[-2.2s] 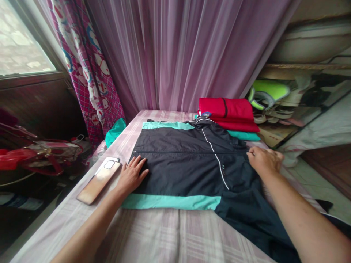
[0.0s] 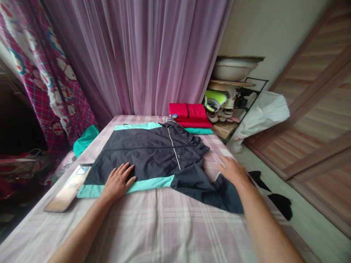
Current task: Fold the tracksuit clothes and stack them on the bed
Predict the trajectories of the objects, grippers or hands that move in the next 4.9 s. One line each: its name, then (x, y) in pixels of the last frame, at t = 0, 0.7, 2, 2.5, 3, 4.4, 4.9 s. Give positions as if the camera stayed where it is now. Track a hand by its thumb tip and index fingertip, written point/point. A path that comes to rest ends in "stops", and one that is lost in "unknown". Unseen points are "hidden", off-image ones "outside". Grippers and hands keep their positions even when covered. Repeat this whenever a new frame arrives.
dark navy tracksuit jacket with teal panels: (154, 159) (153, 153) (155, 147) (155, 144) (157, 154) (160, 156) (164, 156)
left hand: (134, 177)/(133, 166) (134, 176)/(133, 166) (101, 165)/(105, 164) (100, 157)/(94, 153) (97, 166)/(94, 164) (149, 171)/(150, 164) (180, 137)/(179, 138)
right hand: (217, 163)/(218, 157) (230, 116)/(219, 119) unknown

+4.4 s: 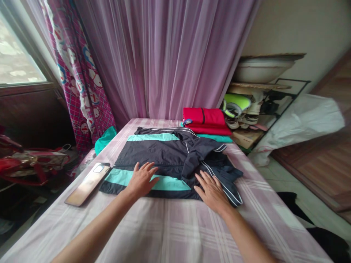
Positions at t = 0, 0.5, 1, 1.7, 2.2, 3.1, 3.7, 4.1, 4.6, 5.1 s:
dark navy tracksuit jacket with teal panels: (171, 162) (175, 162) (178, 164) (172, 164) (173, 163) (170, 163) (168, 162) (166, 161) (168, 162) (168, 164)
left hand: (158, 177)/(160, 169) (194, 143)/(192, 144) (191, 125)/(189, 125) (168, 131)/(167, 124) (168, 130)/(168, 118) (142, 178)/(143, 173) (138, 176)/(140, 167) (159, 188)/(160, 175) (159, 190)/(160, 176) (165, 155)/(165, 156)
right hand: (195, 186)/(195, 175) (194, 186)/(194, 174) (195, 185)/(196, 172) (195, 185)/(196, 173) (196, 182)/(199, 170) (180, 187)/(180, 176) (177, 192)/(174, 182) (206, 178)/(203, 170) (217, 169)/(216, 170) (210, 171)/(212, 174)

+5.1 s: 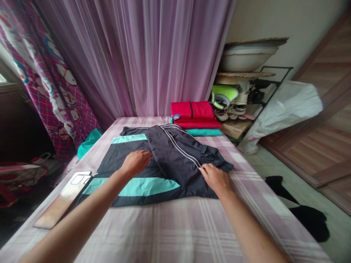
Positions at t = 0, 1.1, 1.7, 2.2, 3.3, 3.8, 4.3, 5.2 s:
right hand: (201, 168)/(203, 170) (209, 178)/(203, 174) (213, 180)/(208, 180) (201, 176)/(192, 167) (193, 178)/(191, 168) (218, 192)/(211, 192) (205, 187)/(199, 180) (150, 179)/(152, 167)

